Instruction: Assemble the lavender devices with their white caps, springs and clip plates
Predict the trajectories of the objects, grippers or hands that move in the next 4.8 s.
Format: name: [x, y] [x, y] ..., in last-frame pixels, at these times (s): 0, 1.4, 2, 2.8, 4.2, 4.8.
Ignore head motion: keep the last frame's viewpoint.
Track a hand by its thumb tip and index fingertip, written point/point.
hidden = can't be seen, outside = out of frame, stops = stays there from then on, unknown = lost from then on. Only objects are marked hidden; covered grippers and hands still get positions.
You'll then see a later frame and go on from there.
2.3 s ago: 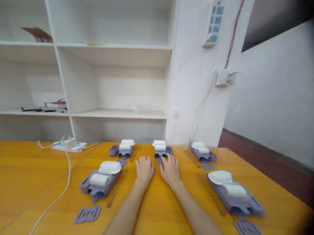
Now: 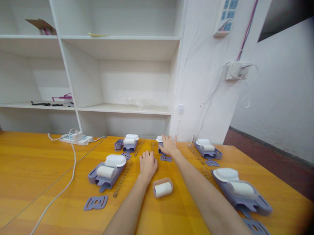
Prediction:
clear plastic roller cover: [163, 187] [163, 187] [163, 187] [163, 187] [139, 175] [142, 183]
white oval brush cap: [161, 139] [186, 172] [194, 175] [194, 175] [194, 175] [187, 170]
lavender device body: [162, 148] [162, 148] [162, 148] [163, 152] [171, 174] [172, 174]
lavender slotted clip plate: [166, 158] [166, 158] [161, 157] [155, 155] [154, 158] [154, 158]
left hand: [154, 158]/[153, 157] [157, 156]/[155, 152] [165, 164]/[164, 160] [154, 157]/[153, 156] [150, 182]/[148, 180] [169, 188]/[173, 177]
right hand: [160, 145]/[162, 135] [187, 174]/[185, 165] [164, 155]/[163, 150] [166, 163]/[166, 157] [186, 198]/[176, 181] [185, 172]/[184, 163]

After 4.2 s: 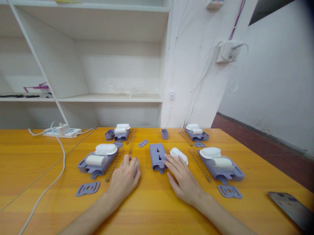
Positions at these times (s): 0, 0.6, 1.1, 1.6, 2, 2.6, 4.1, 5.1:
white cylindrical roller: [130, 166] [130, 166] [130, 166] [130, 166] [130, 166] [130, 166] [130, 166] [151, 179]
clear plastic roller cover: [128, 161] [130, 167] [130, 167] [130, 167] [130, 167] [130, 167] [130, 167] [152, 180]
white oval brush cap: [179, 156] [174, 152] [165, 149] [162, 153] [162, 153] [165, 153] [161, 150] [158, 149]
left hand: [138, 166]/[137, 164] [156, 169]/[161, 159] [170, 169]/[163, 161] [166, 168]/[155, 149] [163, 164]/[151, 145] [163, 169]/[153, 147] [162, 163]/[153, 146] [153, 162]/[162, 169]
right hand: [172, 175]/[163, 163] [173, 154]/[172, 146] [166, 154]/[166, 144] [165, 158]/[161, 150] [167, 158]/[169, 147] [168, 157]/[171, 147] [167, 160]/[170, 146] [148, 193]/[151, 162]

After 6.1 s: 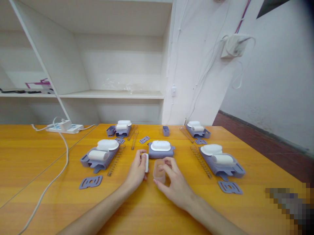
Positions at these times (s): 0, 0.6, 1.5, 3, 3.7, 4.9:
white cylindrical roller: [146, 163] [150, 165] [131, 156] [172, 146] [171, 147] hidden
clear plastic roller cover: [159, 171] [162, 179] [138, 162] [139, 168] stops
left hand: [147, 154]/[147, 153] [158, 163]/[159, 167] [136, 155]/[131, 157] [164, 157]/[161, 137] [162, 157]/[160, 137] [161, 154]/[159, 136]
right hand: [158, 181]/[158, 173] [166, 155]/[168, 148] [175, 146]/[169, 144] [171, 146]/[172, 140] [166, 158]/[169, 140] [163, 153]/[168, 142]

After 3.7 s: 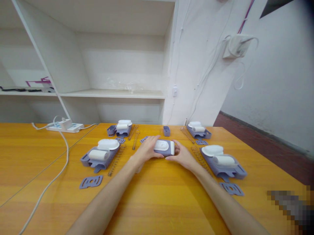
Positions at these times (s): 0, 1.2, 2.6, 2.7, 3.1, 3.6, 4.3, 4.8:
clear plastic roller cover: [139, 168] [139, 168] [178, 143] [180, 145] [175, 144] [176, 147] hidden hidden
left hand: [163, 157]/[161, 137] [162, 155]/[160, 136] [167, 152]/[160, 135] [163, 157]/[160, 138] [161, 155]/[160, 140] [161, 158]/[160, 143] [163, 160]/[162, 144] [153, 143]/[154, 141]
right hand: [167, 158]/[170, 141] [164, 154]/[169, 143] [180, 143]/[184, 135] [181, 144]/[187, 136] [176, 144]/[180, 138] [175, 144]/[175, 139] [174, 143]/[173, 139] [176, 145]/[176, 142]

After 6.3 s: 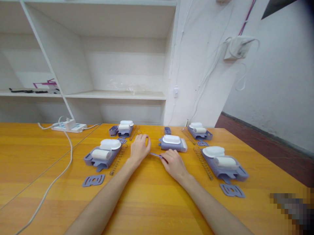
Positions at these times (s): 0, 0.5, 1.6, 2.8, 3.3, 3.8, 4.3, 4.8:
lavender slotted clip plate: [156, 155] [161, 160] [158, 148] [160, 149] stops
long metal coil spring: [154, 142] [165, 145] [179, 153] [179, 154] [178, 154] [175, 155] [173, 160] [172, 159]
left hand: [150, 141]/[149, 139] [157, 154]/[162, 149] [160, 150]/[159, 147] [161, 152]/[161, 146] [164, 152]/[163, 147] [162, 153]/[163, 147] [161, 154]/[162, 146] [163, 153]/[161, 146]
right hand: [163, 157]/[160, 157] [167, 153]/[165, 140] [175, 145]/[168, 147] [166, 150]/[166, 152] [165, 150]/[164, 155] [163, 152]/[163, 150] [163, 156]/[160, 151] [164, 155]/[162, 150]

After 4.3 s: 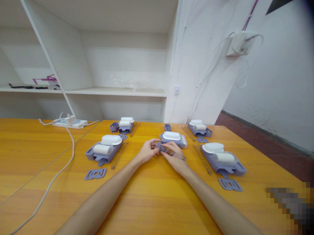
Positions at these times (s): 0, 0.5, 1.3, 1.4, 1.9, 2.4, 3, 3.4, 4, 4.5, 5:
lavender slotted clip plate: [158, 146] [159, 146] [160, 148] [160, 148] [161, 149] stops
long metal coil spring: [173, 153] [173, 153] [171, 150] [172, 150] [173, 149] [173, 148] [173, 149] [172, 148] [171, 147] [170, 146] [166, 141]
right hand: [163, 151]/[161, 146] [164, 150]/[162, 146] [163, 151]/[162, 148] [163, 150]/[164, 146] [163, 151]/[164, 145] [162, 153]/[161, 148] [163, 153]/[161, 149] [162, 153]/[161, 150] [163, 151]/[162, 148] [163, 153]/[162, 148] [165, 151]/[166, 150]

